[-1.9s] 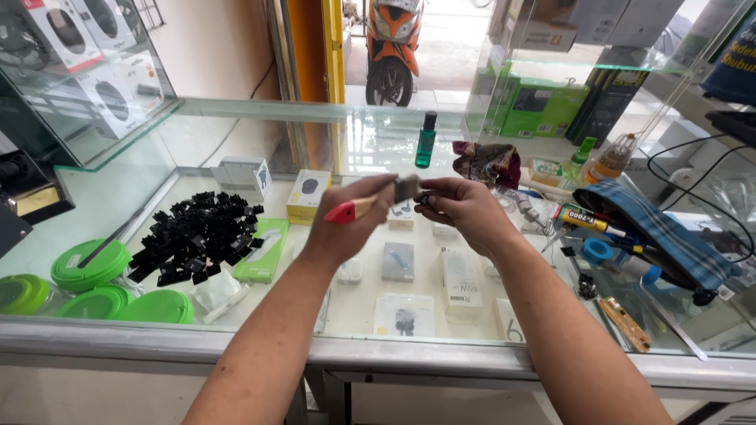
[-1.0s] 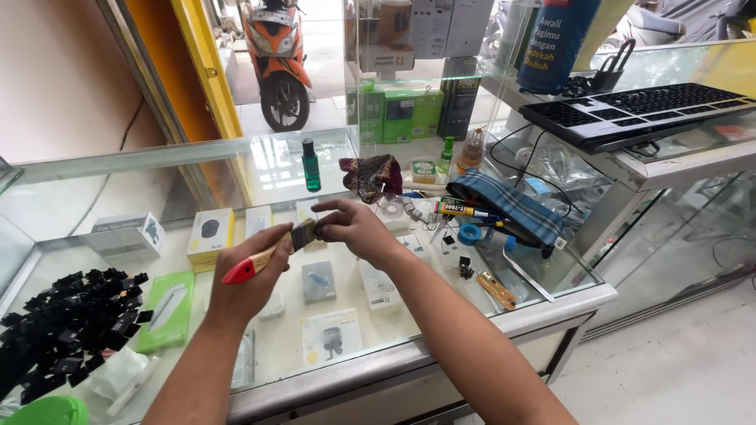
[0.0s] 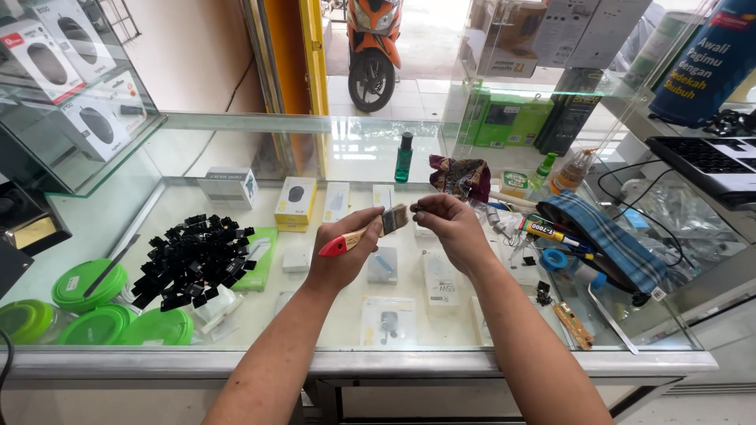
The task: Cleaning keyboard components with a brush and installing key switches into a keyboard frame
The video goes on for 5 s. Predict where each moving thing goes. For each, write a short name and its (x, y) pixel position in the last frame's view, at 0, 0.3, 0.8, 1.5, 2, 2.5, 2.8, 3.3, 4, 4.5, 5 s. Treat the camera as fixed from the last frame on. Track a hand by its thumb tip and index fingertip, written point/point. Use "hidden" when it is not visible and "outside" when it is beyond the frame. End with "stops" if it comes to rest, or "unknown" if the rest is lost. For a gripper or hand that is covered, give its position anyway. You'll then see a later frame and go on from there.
small black keycap: (415, 209) (415, 208) (405, 211) (407, 215) (408, 214) (407, 217) (404, 214) (409, 214) (411, 212) (419, 213) (341, 205)
right hand: (419, 214)/(419, 197) (421, 212)/(413, 197) (414, 215)/(409, 201) (414, 215)/(404, 205) (412, 214)/(403, 203) (411, 217)/(402, 204) (411, 216)/(403, 203) (413, 216)/(406, 199) (415, 209)/(406, 203) (421, 201)/(417, 205) (343, 216)/(333, 200)

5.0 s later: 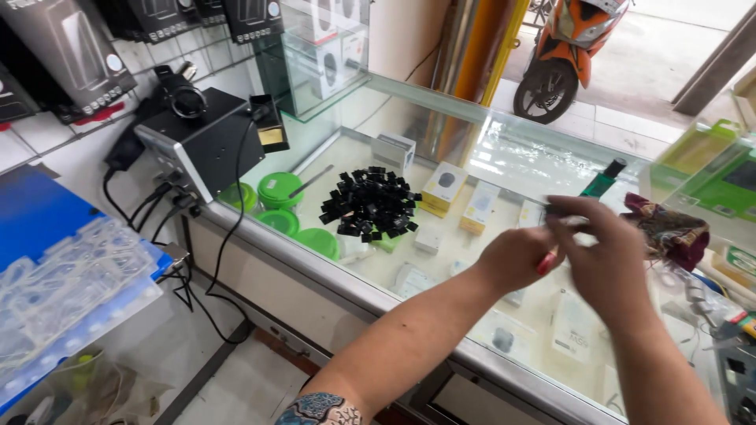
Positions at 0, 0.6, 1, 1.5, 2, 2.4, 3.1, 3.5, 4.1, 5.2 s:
red-tipped wooden paintbrush: (548, 260) (539, 253) (533, 246) (530, 227) (531, 226) (530, 227) (538, 224) (539, 231) (536, 229) (553, 242)
small black keycap: outside outside outside outside (656, 284) (595, 237) (581, 249) (582, 250) (596, 241) (595, 242)
left hand: (564, 246)/(574, 222) (557, 247)/(567, 228) (549, 246)/(563, 221) (547, 226)/(558, 214) (551, 225)/(559, 215) (550, 223)/(560, 216) (559, 230)/(571, 216) (565, 237)/(574, 224) (559, 226)/(565, 211) (569, 245)/(584, 229)
right hand: (549, 223)/(545, 203) (363, 203)/(351, 201) (400, 216)/(389, 207) outside (721, 361)/(728, 360) (603, 247)/(590, 231) (587, 255)/(576, 244) (588, 257)/(578, 247) (592, 252)/(594, 233) (592, 249)/(593, 227)

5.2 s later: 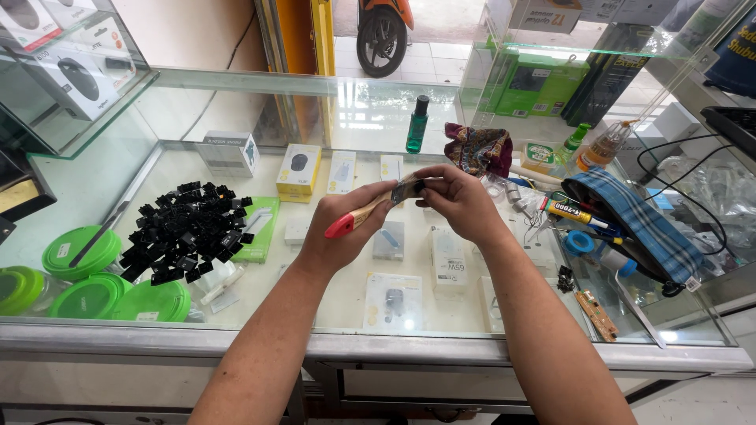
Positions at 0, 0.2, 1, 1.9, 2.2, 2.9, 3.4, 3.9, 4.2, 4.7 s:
red-tipped wooden paintbrush: (373, 207) (370, 206) (365, 210) (357, 216) (366, 209) (357, 201) (384, 212) (404, 220) (381, 216) (377, 217)
small black keycap: (419, 187) (414, 185) (418, 188) (419, 186) (418, 192) (416, 195) (217, 232) hidden hidden hidden
left hand: (388, 204)/(395, 183) (386, 201)/(392, 180) (383, 202)/(391, 186) (375, 206)/(388, 197) (382, 200)/(391, 183) (377, 192)/(379, 172) (404, 212)/(415, 187) (407, 215)/(413, 204) (388, 216)/(388, 208) (394, 215)/(402, 201)
right hand: (421, 194)/(415, 172) (418, 195)/(412, 171) (418, 201)/(418, 181) (422, 198)/(417, 176) (425, 195)/(417, 177) (427, 199)/(421, 185) (227, 238)/(228, 228) (180, 225)/(147, 217) (363, 217)/(347, 204) (631, 290)/(621, 286)

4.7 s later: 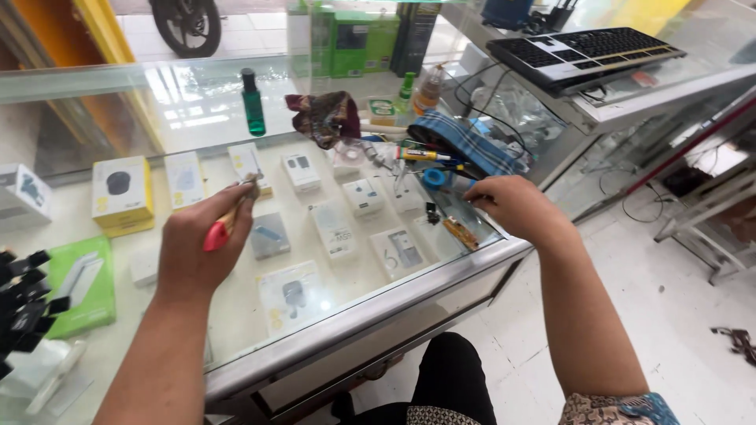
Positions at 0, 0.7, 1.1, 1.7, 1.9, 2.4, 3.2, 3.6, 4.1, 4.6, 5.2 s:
red-tipped wooden paintbrush: (233, 213) (227, 211) (216, 211) (221, 219) (228, 224) (234, 219) (236, 222) (225, 224) (237, 225) (242, 233) (215, 219)
small black keycap: (430, 208) (414, 169) (267, 161) (272, 165) (268, 171) (263, 180) (268, 180) (255, 179) (256, 175) (260, 178) (253, 182)
left hand: (252, 204)/(254, 187) (240, 199)/(247, 179) (228, 198)/(232, 172) (235, 202)/(245, 177) (241, 210)/(255, 192) (249, 203)/(257, 183) (251, 207)/(259, 185) (239, 203)/(247, 182) (248, 208)/(258, 187) (255, 214)/(263, 191) (222, 203)/(232, 184)
right hand: (475, 202)/(467, 201) (408, 183)/(404, 166) (258, 174)/(253, 152) (267, 179)/(265, 159) (267, 181)/(263, 162) (269, 178)/(264, 163) (270, 179)/(261, 168) (262, 178)/(254, 165) (267, 174)/(260, 161) (264, 178)/(255, 165) (262, 179)/(256, 168)

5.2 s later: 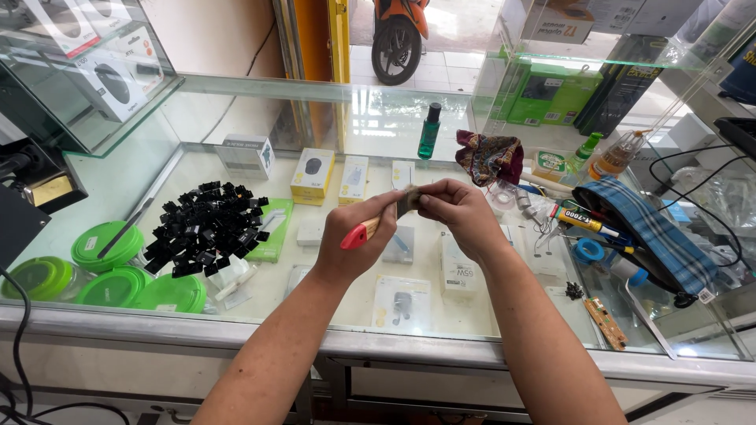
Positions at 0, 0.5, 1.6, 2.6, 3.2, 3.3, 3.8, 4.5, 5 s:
red-tipped wooden paintbrush: (380, 218) (373, 218) (369, 213) (354, 276) (339, 282) (318, 257) (479, 282) (494, 291) (494, 287)
pile of black keycaps: (207, 228) (207, 228) (207, 228) (207, 228) (207, 228) (207, 228) (207, 228) (164, 218) (157, 220)
small black keycap: (417, 198) (426, 210) (422, 200) (313, 211) hidden hidden hidden hidden hidden
left hand: (390, 208)/(402, 196) (386, 206)/(400, 199) (378, 199)/(389, 187) (352, 276)/(364, 265) (338, 275)/(344, 251) (331, 267)/(322, 243) (342, 245)/(332, 202) (249, 215)/(247, 188) (258, 243)/(256, 204)
right hand: (422, 198)/(420, 188) (427, 210)/(434, 198) (424, 200)/(419, 187) (318, 221)/(315, 201) (264, 199)/(240, 193) (325, 214)/(299, 193) (475, 277)/(473, 255) (487, 287)/(493, 268) (482, 288)/(491, 267)

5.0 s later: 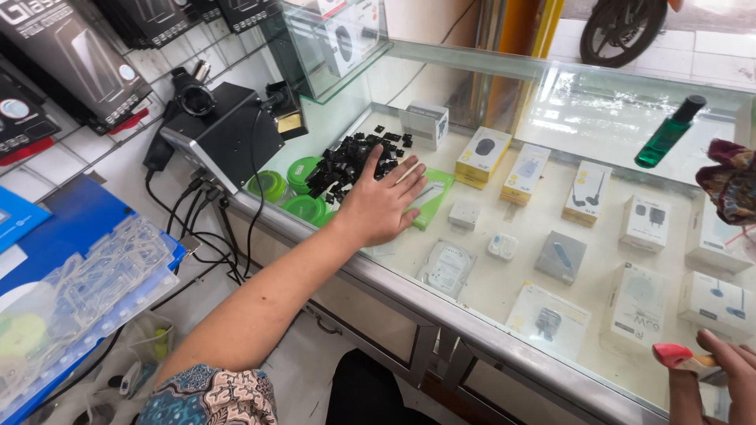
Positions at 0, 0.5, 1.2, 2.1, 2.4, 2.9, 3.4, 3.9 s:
red-tipped wooden paintbrush: (697, 360) (699, 365) (555, 324) (414, 231) (415, 232) (419, 235) (401, 225) (394, 225)
maroon batik cloth: (728, 183) (728, 183) (728, 183) outside outside (683, 309) (506, 215) (630, 298)
left hand: (421, 209)/(428, 173) (417, 166)/(428, 140) (562, 353)/(590, 253) (417, 231)/(426, 204) (415, 232)/(427, 206) (422, 235)/(432, 209) (394, 222)/(412, 200) (391, 223)/(409, 202)
right hand: (675, 353)/(703, 333) (686, 351)/(704, 334) (596, 318)/(600, 295) outside outside (654, 323)/(723, 311) (532, 213)/(519, 191) outside

